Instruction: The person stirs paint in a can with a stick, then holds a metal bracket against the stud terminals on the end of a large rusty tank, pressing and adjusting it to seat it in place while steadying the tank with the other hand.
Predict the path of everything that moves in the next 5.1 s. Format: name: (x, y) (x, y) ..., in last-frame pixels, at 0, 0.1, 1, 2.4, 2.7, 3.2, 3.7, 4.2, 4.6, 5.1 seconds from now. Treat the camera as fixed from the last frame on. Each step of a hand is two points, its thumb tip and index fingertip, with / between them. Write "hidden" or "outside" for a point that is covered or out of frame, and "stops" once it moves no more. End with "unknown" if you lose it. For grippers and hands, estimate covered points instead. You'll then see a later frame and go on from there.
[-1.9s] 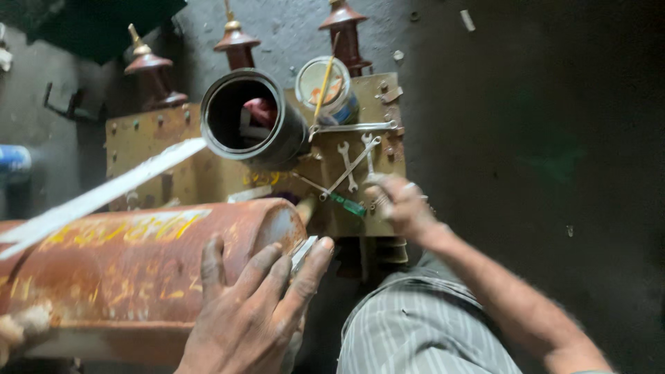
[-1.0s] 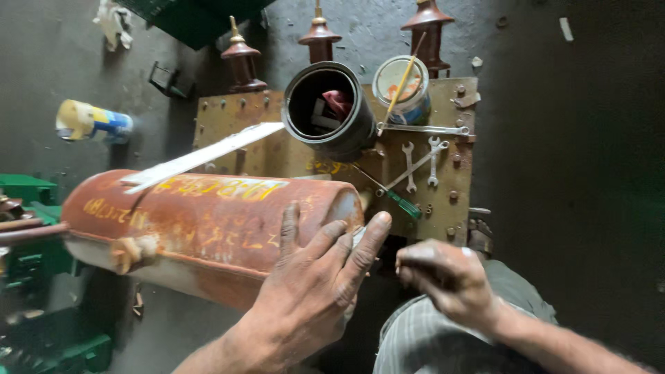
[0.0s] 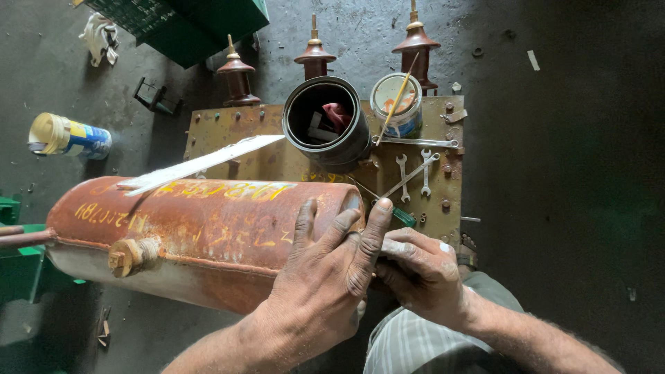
left hand: (351, 289)/(377, 197) (351, 290)/(376, 198) (356, 293)/(375, 198) (355, 287)/(373, 196) (357, 281)/(376, 200) (362, 284)/(374, 200) (358, 293)/(383, 203) (357, 288)/(385, 200) (362, 288)/(388, 194) (374, 293)/(393, 195)
right hand: (374, 266)/(372, 245) (373, 267)/(372, 245) (369, 248)/(368, 249) (359, 252)/(353, 245) (373, 265)/(368, 239) (366, 257)/(361, 244) (427, 226)/(419, 209) (420, 237)/(416, 231) (381, 296)/(376, 279) (382, 292)/(376, 275)

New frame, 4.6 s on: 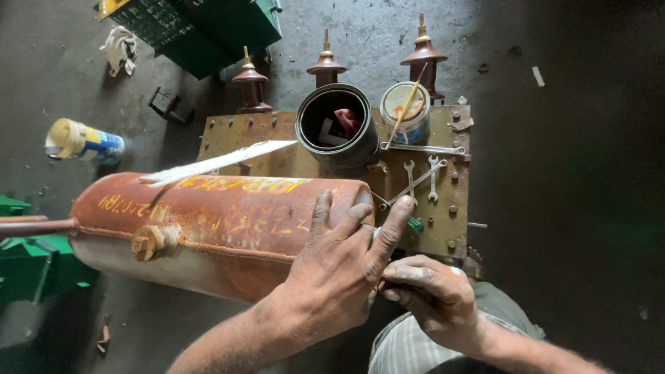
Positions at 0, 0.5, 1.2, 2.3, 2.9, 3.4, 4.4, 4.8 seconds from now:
right hand: (389, 293)/(385, 275) (391, 290)/(385, 272) (390, 282)/(391, 271) (383, 282)/(376, 265) (379, 282)/(377, 275) (427, 235)/(426, 236) (413, 277)/(410, 260) (393, 285)/(393, 268)

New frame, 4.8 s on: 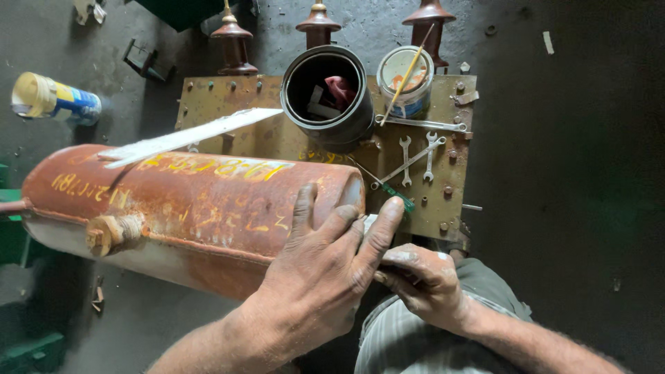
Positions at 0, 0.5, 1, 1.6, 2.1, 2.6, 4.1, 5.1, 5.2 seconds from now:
right hand: (380, 276)/(381, 260) (383, 276)/(380, 257) (386, 269)/(386, 258) (376, 256)/(377, 260) (375, 267)/(375, 253) (371, 262)/(369, 265) (384, 246)/(385, 224) (386, 236)/(387, 219) (383, 234)/(389, 224)

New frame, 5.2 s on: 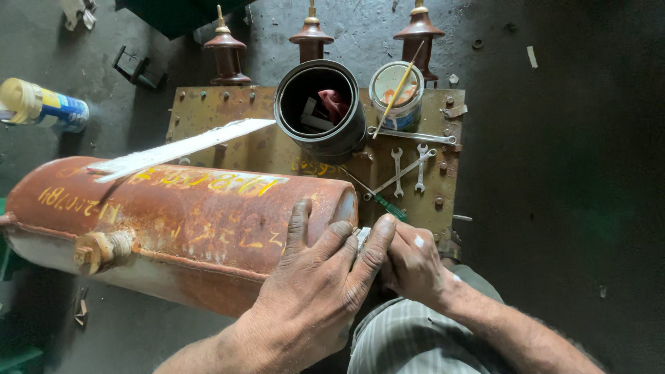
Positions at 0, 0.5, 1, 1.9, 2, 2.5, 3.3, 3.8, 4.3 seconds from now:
left hand: (357, 292)/(384, 211) (352, 297)/(385, 212) (352, 300)/(385, 213) (354, 295)/(383, 213) (355, 295)/(383, 214) (352, 296)/(384, 213) (348, 291)/(381, 232) (346, 292)/(386, 225) (354, 301)/(388, 229)
right hand: (374, 248)/(380, 239) (382, 254)/(383, 235) (375, 249)/(378, 240) (373, 239)/(371, 243) (376, 229)/(368, 245) (380, 246)/(372, 244) (423, 197)/(422, 185) (391, 199)/(387, 191) (409, 282)/(393, 273)

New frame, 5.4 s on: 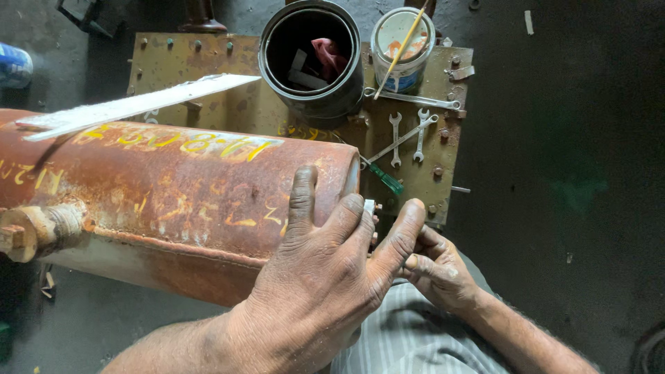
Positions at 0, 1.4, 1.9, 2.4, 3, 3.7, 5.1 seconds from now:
left hand: (368, 291)/(412, 201) (368, 288)/(403, 200) (366, 284)/(401, 201) stops
right hand: (413, 258)/(396, 231) (380, 252)/(376, 239) (378, 247)/(373, 228) (378, 250)/(375, 239) (377, 249)/(374, 236) (381, 228)/(366, 252) (380, 225)/(362, 246)

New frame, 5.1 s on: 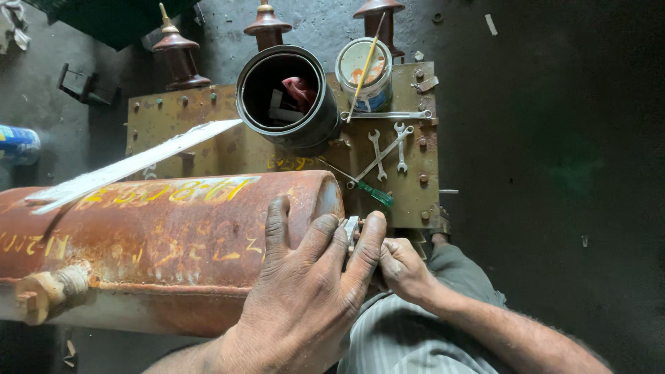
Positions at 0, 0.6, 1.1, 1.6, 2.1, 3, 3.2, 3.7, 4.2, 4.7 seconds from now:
long silver ring spanner: (380, 157) (380, 157) (380, 157) (380, 157) (380, 157) (380, 157) (380, 157) (373, 166) (407, 181) (449, 171)
left hand: (357, 294)/(370, 210) (353, 293)/(371, 209) (344, 291)/(371, 211) (345, 298)/(372, 214) (345, 293)/(371, 213) (346, 287)/(368, 213) (345, 286)/(372, 212) (345, 281)/(372, 208) (343, 289)/(371, 210) (336, 296)/(373, 210)
right hand: (373, 239)/(360, 262) (369, 244)/(359, 243) (365, 249)/(350, 246) (366, 264)/(361, 244) (359, 246)/(348, 253) (359, 243)/(353, 273) (379, 205)/(385, 199) (395, 162)/(387, 156) (420, 184)/(402, 186) (449, 180)/(436, 177)

